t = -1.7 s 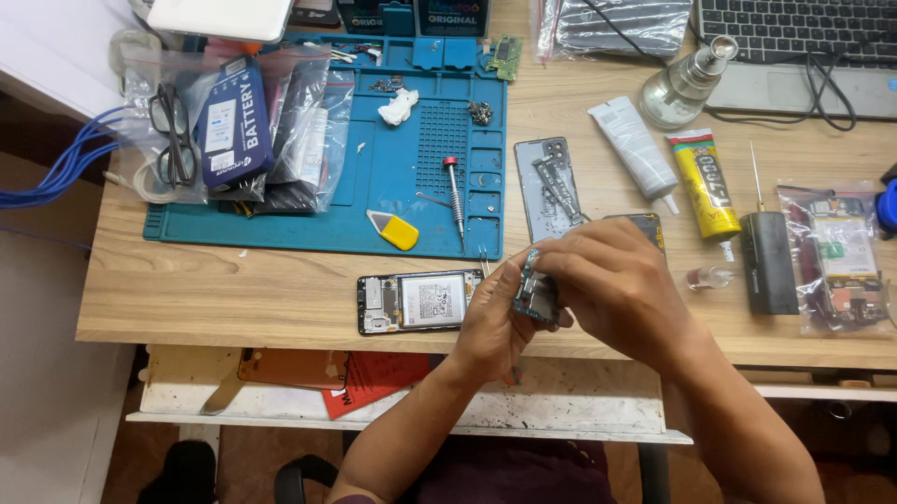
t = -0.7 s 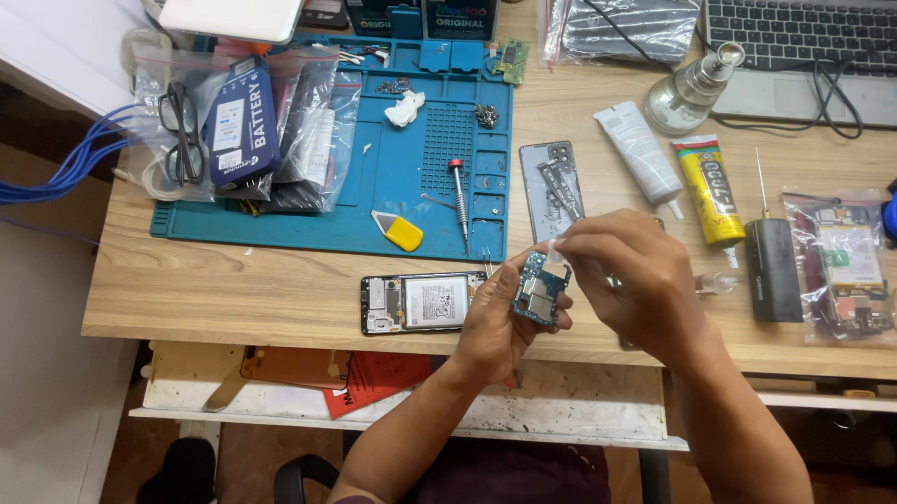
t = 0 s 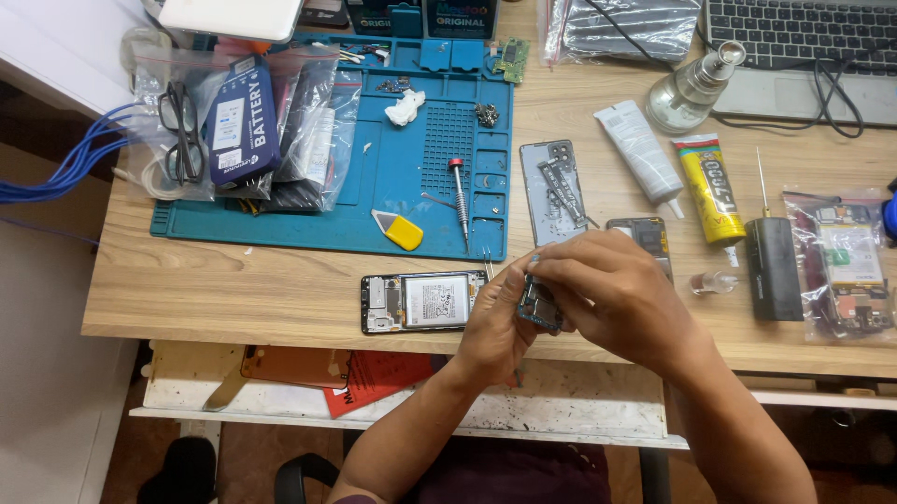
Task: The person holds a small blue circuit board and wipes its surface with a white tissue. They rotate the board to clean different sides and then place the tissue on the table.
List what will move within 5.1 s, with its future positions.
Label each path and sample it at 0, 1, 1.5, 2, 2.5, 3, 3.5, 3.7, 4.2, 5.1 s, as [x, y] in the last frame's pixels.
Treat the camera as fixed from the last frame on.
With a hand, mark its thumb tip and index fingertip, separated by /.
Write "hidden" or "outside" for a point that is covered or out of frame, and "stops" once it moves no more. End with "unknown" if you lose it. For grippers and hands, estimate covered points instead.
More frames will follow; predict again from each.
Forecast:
small blue circuit board: [540, 300] [543, 295] [541, 295] [535, 300] [537, 293] [530, 290] [531, 295] [537, 283] [539, 279] [529, 272]
crumpled white tissue: hidden [546, 257] [544, 260] [541, 255] [538, 250] [530, 260] [532, 256] [575, 260] [568, 270] [563, 287]
left hand: [517, 266]/[552, 243] [513, 265]/[553, 246] [513, 265]/[553, 249] [515, 266]/[552, 247] [509, 263]/[546, 244] [509, 262]/[541, 245] [512, 263]/[544, 241] [506, 262]/[538, 238] [511, 261]/[534, 232] [511, 277]/[519, 245]
right hand: [545, 276]/[533, 274] [557, 251]/[547, 248] [557, 255]/[542, 252] [541, 272]/[518, 269] [547, 253]/[534, 241] [545, 264]/[529, 241] [539, 277]/[511, 267] [583, 261]/[570, 227] [568, 284]/[558, 245] [570, 288]/[583, 253]

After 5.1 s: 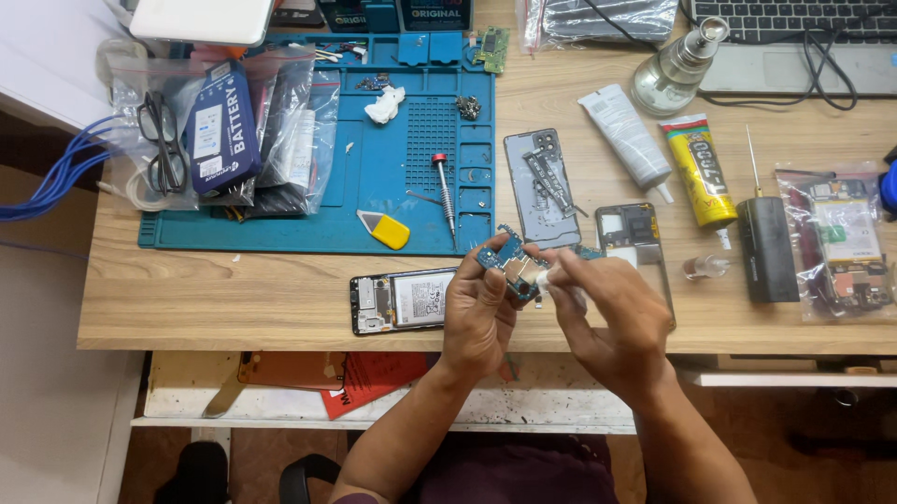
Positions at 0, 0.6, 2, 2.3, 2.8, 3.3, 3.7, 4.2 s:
crumpled white tissue: [548, 280] [536, 262] [588, 216] stops
small clear bottle: [706, 266] [706, 266] [724, 267] [730, 265] [573, 263] [560, 259] stops
left hand: [496, 272]/[504, 239] [512, 281]/[523, 246] [483, 261]/[516, 237] [491, 262]/[529, 246] [486, 268]/[533, 259] stops
right hand: [550, 282]/[557, 246] [547, 259]/[544, 226] [692, 269]/[742, 258] [710, 265]/[741, 246] [587, 263]/[576, 247] [582, 262]/[562, 254] [583, 264]/[558, 252] [578, 268]/[558, 261]

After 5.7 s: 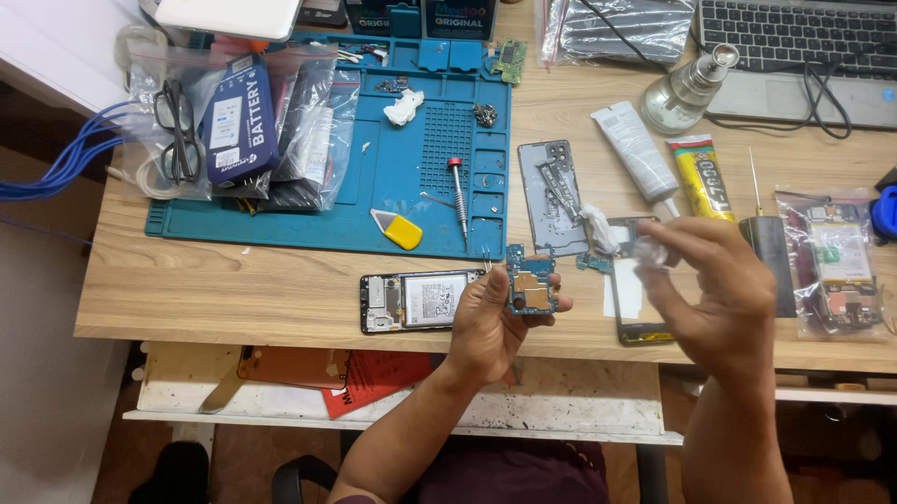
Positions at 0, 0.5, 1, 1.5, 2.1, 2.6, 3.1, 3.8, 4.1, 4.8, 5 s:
small clear bottle: [648, 252] [710, 283] [588, 303] [559, 298] [558, 294] [570, 278] [565, 276] [579, 274] [583, 264] [772, 249] [772, 278]
left hand: [498, 269]/[544, 258] [501, 268]/[544, 258] [515, 272]/[549, 277] [514, 271]/[554, 264] [512, 272]/[552, 261] [510, 270]/[552, 263] [511, 273]/[554, 267] [516, 272]/[558, 267] [518, 273]/[559, 272] [518, 274]/[552, 276] [507, 273]/[548, 278]
right hand: [639, 260]/[649, 228] [694, 292]/[717, 264] [589, 310]/[585, 291] [579, 299]/[567, 293] [582, 292]/[565, 283] [578, 286]/[571, 264] [573, 278]/[563, 259] [580, 274]/[571, 257] [581, 269]/[574, 250] [741, 262]/[767, 227] [737, 287]/[768, 271]

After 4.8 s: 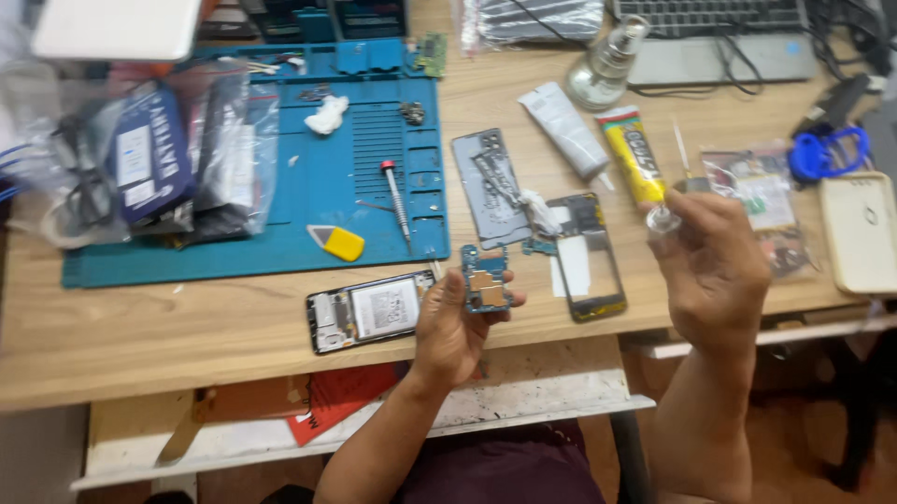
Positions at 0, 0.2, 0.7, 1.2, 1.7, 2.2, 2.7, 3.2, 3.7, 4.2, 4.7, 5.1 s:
small blue circuit board: [485, 280] [481, 285] [477, 278] [477, 277] [479, 277] [483, 280] [484, 282] [483, 283] [487, 283] [473, 276] stops
crumpled white tissue: [540, 213] [540, 213] [540, 213] [530, 205] [485, 249] [473, 264] [469, 258] [463, 253] [475, 242] [458, 281] [449, 289] [456, 278]
small clear bottle: [662, 220] [679, 244] [660, 247] [644, 252] stops
left hand: [456, 274]/[492, 270] [444, 275]/[487, 273] [441, 269]/[483, 267] [443, 264]/[484, 265] [446, 264]/[485, 259] [456, 267]/[491, 269] [458, 266]/[492, 269] [453, 262]/[489, 273] [454, 261]/[495, 255] [452, 262]/[487, 265] [444, 258]/[477, 233] [446, 257]/[477, 229]
right hand: [654, 232]/[670, 196] [665, 254]/[689, 235] [648, 252]/[653, 248] [536, 213]/[538, 205] [497, 253]/[483, 251] [485, 256]/[474, 261] [481, 257]/[474, 266] [471, 246]/[467, 262] [486, 234]/[477, 249] [467, 277]/[464, 284] [455, 276]/[451, 291] [465, 267]/[461, 281]

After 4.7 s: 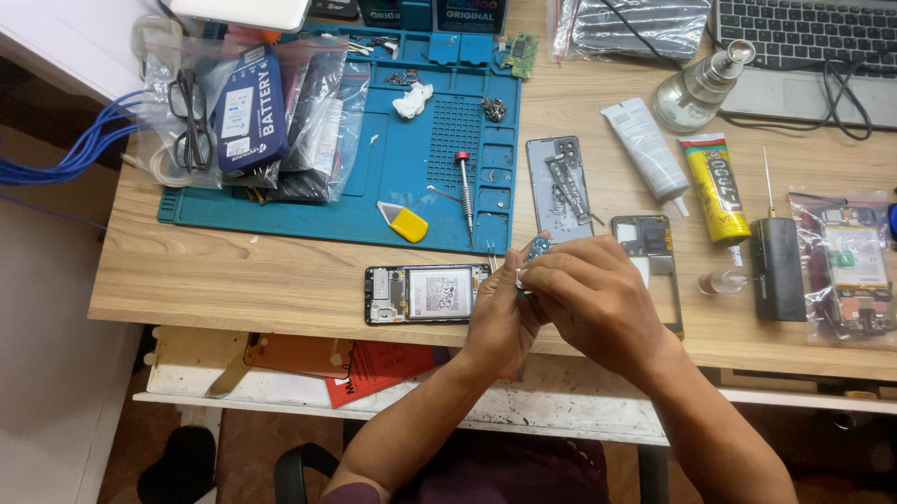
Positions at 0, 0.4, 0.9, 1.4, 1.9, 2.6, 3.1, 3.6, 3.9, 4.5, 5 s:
crumpled white tissue: [521, 280] [530, 271] [528, 276] [536, 283] [578, 264] [564, 269] [564, 255] [562, 254] [560, 252] [561, 251] [579, 249]
left hand: [513, 250]/[549, 232] [515, 250]/[548, 228] [515, 249]/[547, 230] [510, 246]/[530, 220] [512, 247]/[544, 235] [517, 245]/[553, 255] [521, 250]/[555, 258] stops
right hand: [530, 269]/[525, 283] [540, 261]/[536, 275] [538, 265]/[535, 281] [546, 275]/[539, 289] [585, 265]/[582, 275] [572, 265]/[567, 276] [572, 250]/[564, 262] [572, 251]/[563, 266] [570, 246]/[563, 262] [571, 245]/[562, 259] [577, 245]/[575, 237]

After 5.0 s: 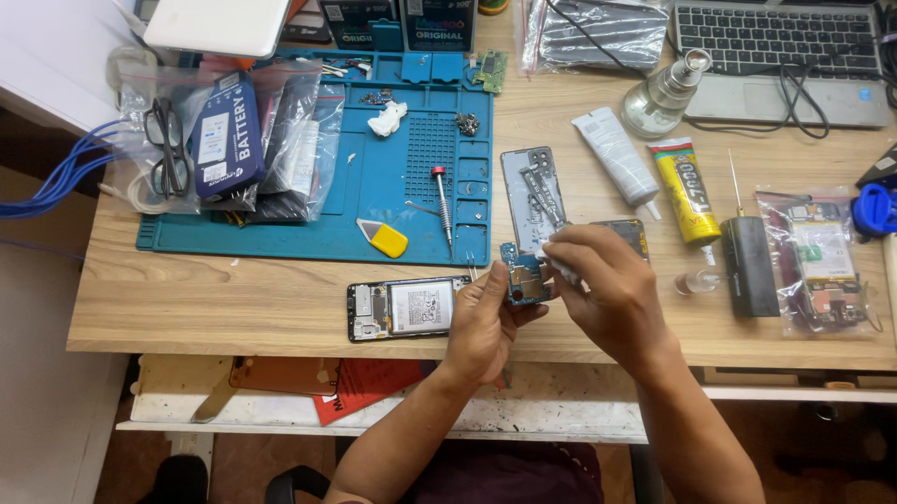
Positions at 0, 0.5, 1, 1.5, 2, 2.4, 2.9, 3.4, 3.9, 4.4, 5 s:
crumpled white tissue: [549, 260] [539, 257] [525, 252] [520, 257] [543, 256] [543, 258] [532, 264] [507, 276] [531, 277] [528, 283] [533, 261]
left hand: [501, 261]/[537, 267] [501, 265]/[536, 271] [502, 266]/[530, 273] [500, 266]/[531, 270] [495, 259]/[535, 267] [501, 257]/[540, 267] [498, 255]/[533, 271] [496, 254]/[524, 272] [482, 251]/[511, 260] [483, 251]/[513, 254] [497, 258]/[527, 263]
right hand: [550, 256]/[547, 249] [552, 266]/[538, 256] [542, 259]/[524, 256] [539, 260]/[526, 260] [556, 253]/[545, 258] [558, 251]/[549, 262] [550, 268]/[538, 282] [519, 279]/[511, 286] [538, 284]/[526, 296] [545, 279]/[533, 295] [550, 265]/[538, 271]

